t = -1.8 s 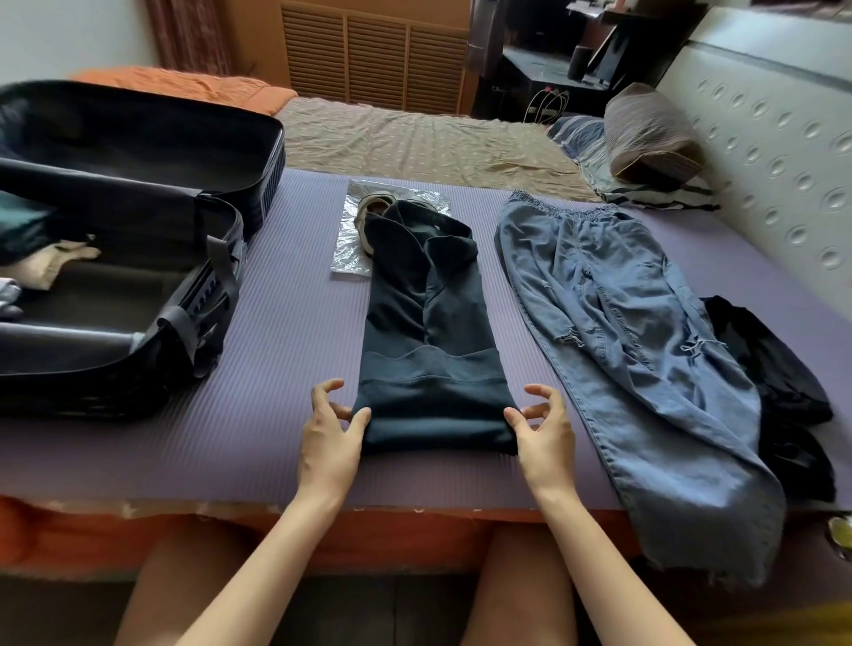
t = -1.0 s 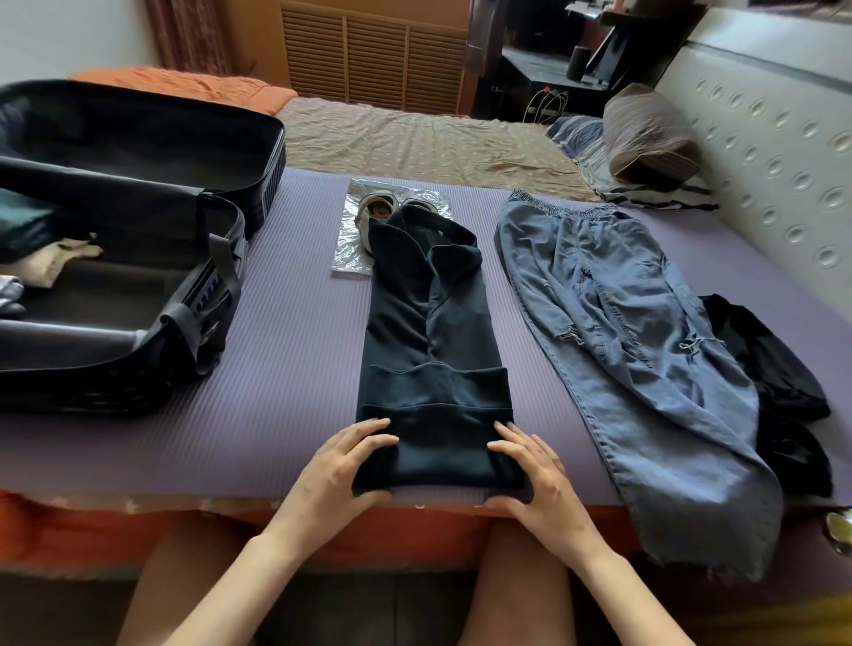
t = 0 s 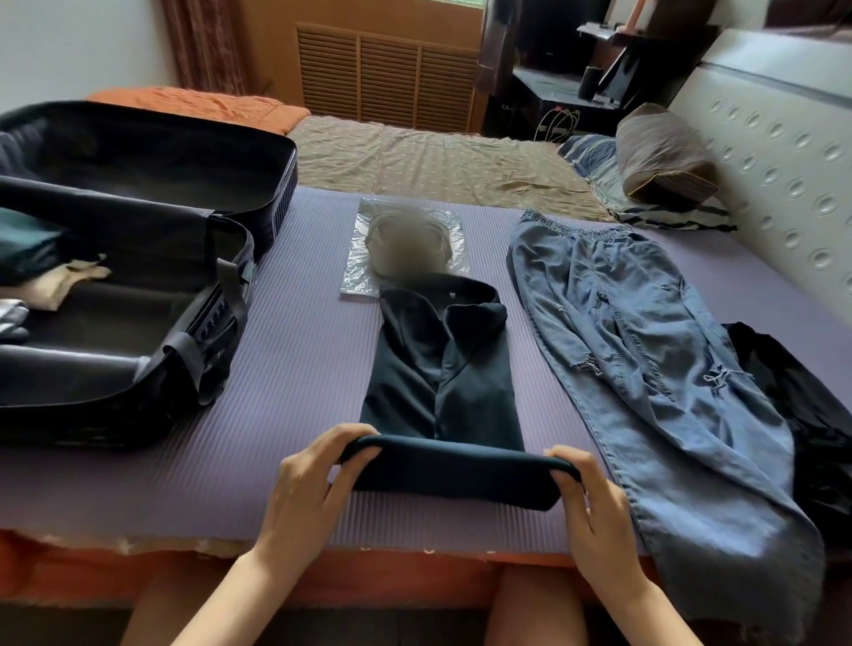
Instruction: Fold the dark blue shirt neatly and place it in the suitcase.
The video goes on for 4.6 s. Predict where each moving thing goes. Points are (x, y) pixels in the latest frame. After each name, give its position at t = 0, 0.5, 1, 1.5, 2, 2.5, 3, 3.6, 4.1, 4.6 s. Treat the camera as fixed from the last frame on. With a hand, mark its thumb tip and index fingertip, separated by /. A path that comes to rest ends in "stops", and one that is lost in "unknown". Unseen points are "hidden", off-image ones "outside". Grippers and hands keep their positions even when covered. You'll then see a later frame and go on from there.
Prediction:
dark blue shirt: (445, 400) (444, 383) (444, 392) (443, 398) (443, 400) (450, 399) (449, 369) (445, 384) (452, 389) (447, 396)
left hand: (374, 449)/(382, 431) (383, 337)/(372, 343) (385, 415)/(349, 365) (404, 494)/(412, 430) (386, 482)/(394, 438) (388, 420)/(390, 405) (406, 293)/(399, 309) (413, 342)/(363, 302) (410, 360)/(364, 311) (401, 366)/(360, 331)
right hand: (560, 465)/(544, 453) (517, 353)/(517, 365) (511, 439)/(534, 396) (480, 503)/(490, 430) (498, 493)/(497, 451) (541, 438)/(530, 426) (516, 311)/(518, 329) (490, 369)/(521, 336) (493, 386)/(525, 350) (496, 385)/(530, 363)

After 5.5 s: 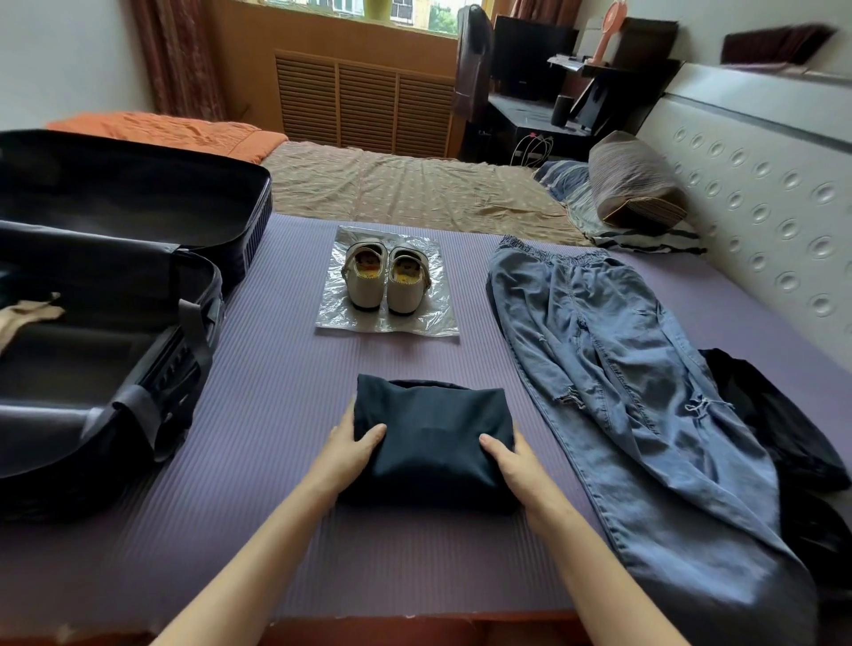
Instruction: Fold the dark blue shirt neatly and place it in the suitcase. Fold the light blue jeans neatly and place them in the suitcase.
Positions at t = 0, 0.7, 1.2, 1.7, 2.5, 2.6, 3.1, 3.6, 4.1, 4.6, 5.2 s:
dark blue shirt: (430, 444) (348, 407) outside outside outside outside outside stops
light blue jeans: (635, 416) (635, 416) (635, 416) (635, 416) (635, 416) (635, 416) (635, 416) (635, 416) (635, 416) (631, 387) (610, 389)
left hand: (389, 422)/(359, 390) (260, 388)/(262, 352) outside outside outside outside outside (193, 305)/(211, 291) (444, 393)/(445, 367) (451, 415)/(448, 385) (471, 348)/(450, 325)
right hand: (474, 431)/(488, 410) (400, 386)/(408, 357) outside outside outside outside outside (275, 332)/(298, 315) (536, 397)/(549, 371) (526, 366)/(537, 348) (497, 475)/(489, 466)

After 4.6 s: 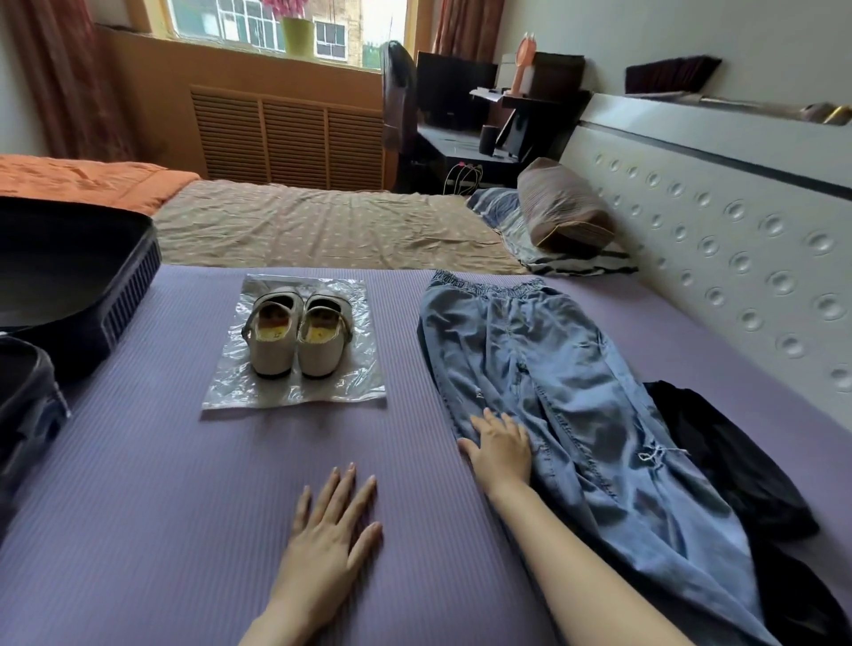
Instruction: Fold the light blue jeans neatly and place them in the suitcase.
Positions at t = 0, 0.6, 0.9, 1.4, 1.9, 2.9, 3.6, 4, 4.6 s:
light blue jeans: (579, 446) (552, 467) (548, 471) (542, 474) (543, 482) (529, 482) (451, 505) (429, 517) (396, 509)
left hand: (372, 511)/(369, 468) (393, 420)/(368, 391) (414, 474)/(407, 444) (407, 500)/(399, 512) (365, 442)/(362, 430) (343, 399)/(310, 396) (122, 540)/(112, 532) (127, 549)/(120, 526) (113, 563)/(99, 541)
right hand: (462, 429)/(474, 404) (427, 599)/(418, 586) (452, 472)/(467, 433) (477, 460)/(467, 443) (446, 477)/(454, 438) (434, 506)/(420, 469) (328, 536)/(336, 545) (318, 405)/(329, 380) (303, 400)/(321, 374)

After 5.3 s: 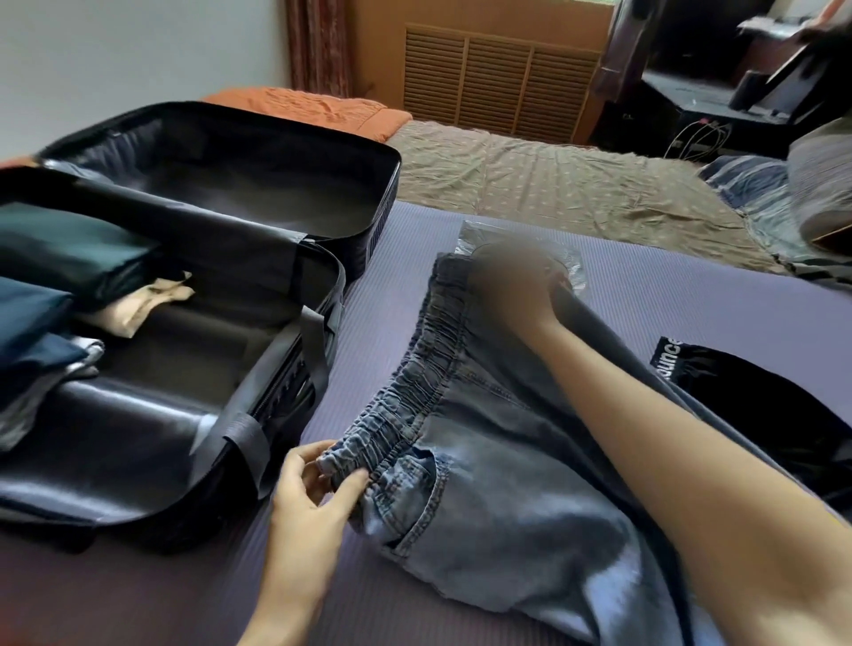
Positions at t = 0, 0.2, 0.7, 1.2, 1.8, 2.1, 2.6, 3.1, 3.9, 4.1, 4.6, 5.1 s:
light blue jeans: (572, 486) (518, 473) (540, 495) (593, 511) (624, 491) (572, 473) (635, 499) (647, 521) (640, 530) (621, 528) (592, 502) (587, 487)
left hand: (365, 475)/(348, 448) (343, 481)/(320, 455) (370, 479)/(377, 444) (500, 416)/(493, 367) (513, 451)/(483, 381) (521, 447)/(495, 384) (535, 458)/(522, 410) (486, 531)/(451, 446) (588, 621)/(563, 508) outside/(646, 536) (752, 542)/(754, 480) (778, 507)/(762, 449)
right hand: (471, 281)/(474, 257) (414, 285)/(417, 268) (412, 328)/(419, 290) (637, 454)/(644, 417) (795, 348)/(803, 363) (720, 376)/(739, 346) (666, 510)/(667, 448) (686, 615)/(668, 532) outside/(727, 590) outside/(810, 626) outside outside

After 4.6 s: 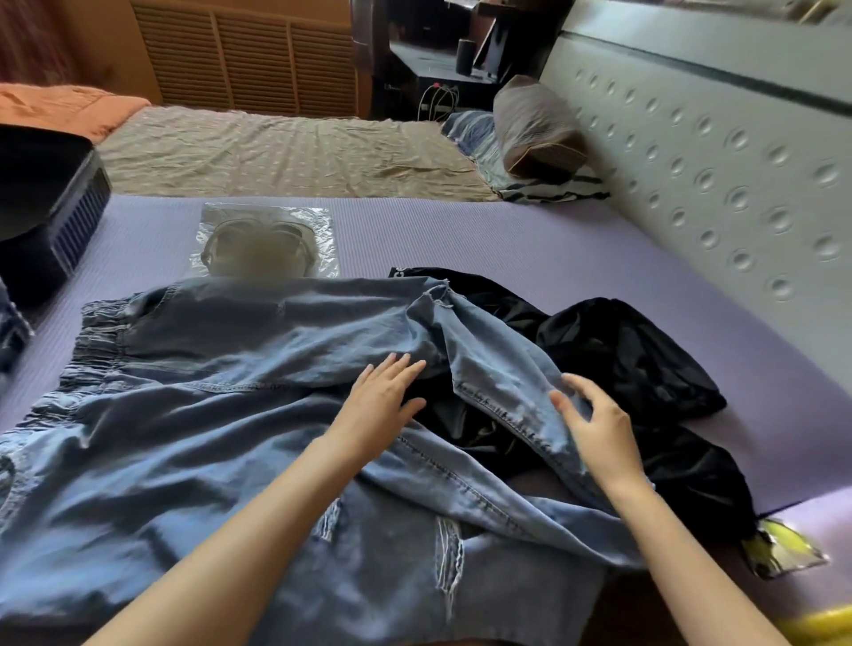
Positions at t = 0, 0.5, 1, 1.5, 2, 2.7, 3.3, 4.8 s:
light blue jeans: (319, 413) (329, 403) (320, 386) (319, 353) (383, 365) (404, 361) (403, 367) (345, 371)
left hand: (423, 393)/(423, 350) (444, 363)/(437, 327) (458, 328)/(448, 315) (439, 296)/(435, 281) (446, 291)/(442, 294) (445, 279)/(451, 267) (451, 285)/(454, 267) (487, 342)/(483, 325)
right hand: (542, 400)/(557, 379) (620, 324)/(625, 319) (595, 298)/(602, 317) (579, 308)/(578, 307) (580, 304)/(585, 298) (558, 266)/(564, 295) (587, 275)/(579, 260) (587, 327)/(587, 313)

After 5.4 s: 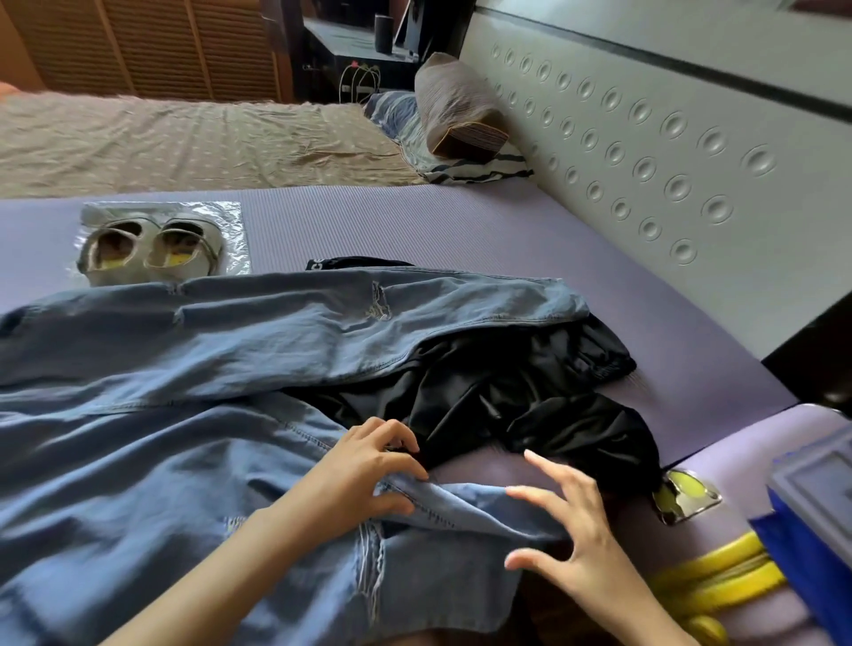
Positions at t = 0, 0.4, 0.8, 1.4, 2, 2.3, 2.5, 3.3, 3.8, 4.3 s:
light blue jeans: (226, 413) (248, 420) (258, 410) (270, 406) (294, 421) (261, 413) (265, 419) (243, 422) (243, 422) (249, 416)
left hand: (421, 509)/(428, 478) (430, 441)/(426, 444) (421, 361)/(413, 357) (405, 362)/(392, 363) (319, 383)/(325, 376) (233, 395)/(221, 349) (160, 429)/(135, 386) (44, 425)/(8, 397) outside outside
right hand: (504, 550)/(500, 491) (577, 453)/(573, 459) (527, 343)/(527, 330) (591, 338)/(588, 336) (454, 352)/(455, 336) (400, 359)/(401, 339) (345, 373)/(351, 356) (271, 387)/(261, 357) (188, 379)/(201, 343) (125, 318)/(123, 276)

